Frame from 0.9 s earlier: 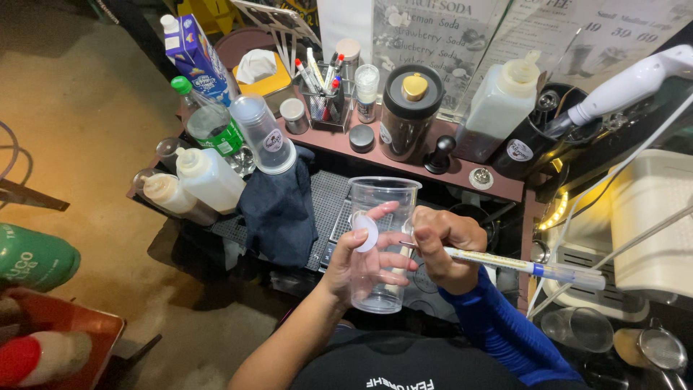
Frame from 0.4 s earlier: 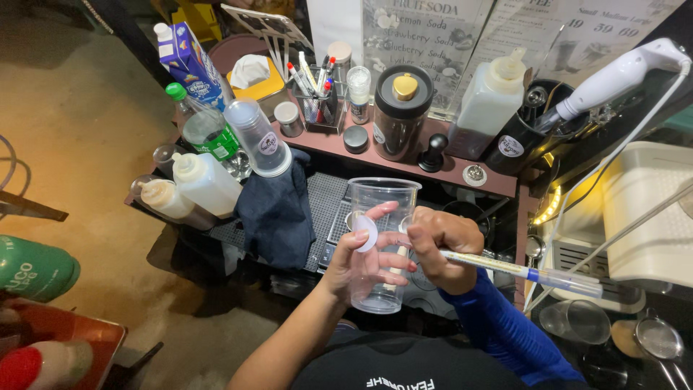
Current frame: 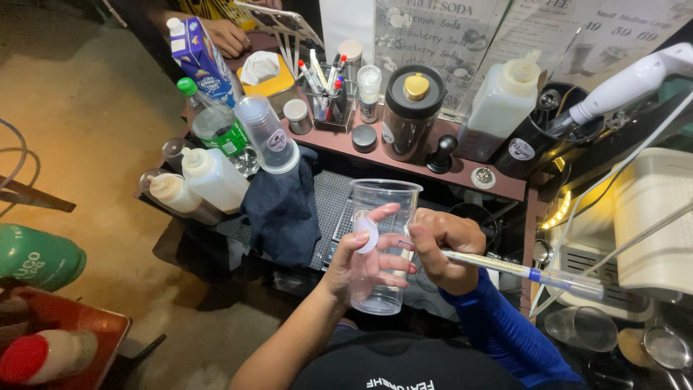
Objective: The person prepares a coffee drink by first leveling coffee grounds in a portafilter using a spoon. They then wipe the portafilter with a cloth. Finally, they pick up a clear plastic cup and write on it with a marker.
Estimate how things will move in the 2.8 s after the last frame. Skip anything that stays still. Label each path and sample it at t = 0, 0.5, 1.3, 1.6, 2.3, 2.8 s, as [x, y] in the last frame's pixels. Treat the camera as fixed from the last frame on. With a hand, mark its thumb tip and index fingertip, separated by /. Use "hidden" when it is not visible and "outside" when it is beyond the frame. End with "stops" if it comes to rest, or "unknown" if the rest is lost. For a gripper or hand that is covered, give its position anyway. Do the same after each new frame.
clear plastic cup: [381, 247] [374, 238] [325, 188] [324, 185] [326, 173] [326, 173]
white pen with blue cap: [504, 268] [503, 238] [571, 261] [556, 253] [431, 235] [306, 313]
left hand: [364, 232]/[395, 205] [355, 220]/[388, 200] [303, 179]/[330, 186] [302, 178]/[333, 185] [325, 186]/[337, 197] [293, 332]/[278, 325]
right hand: [413, 227]/[427, 249] [429, 208]/[440, 235] [510, 225]/[500, 243] [499, 221]/[491, 241] [401, 252]/[424, 258] [321, 312]/[334, 299]

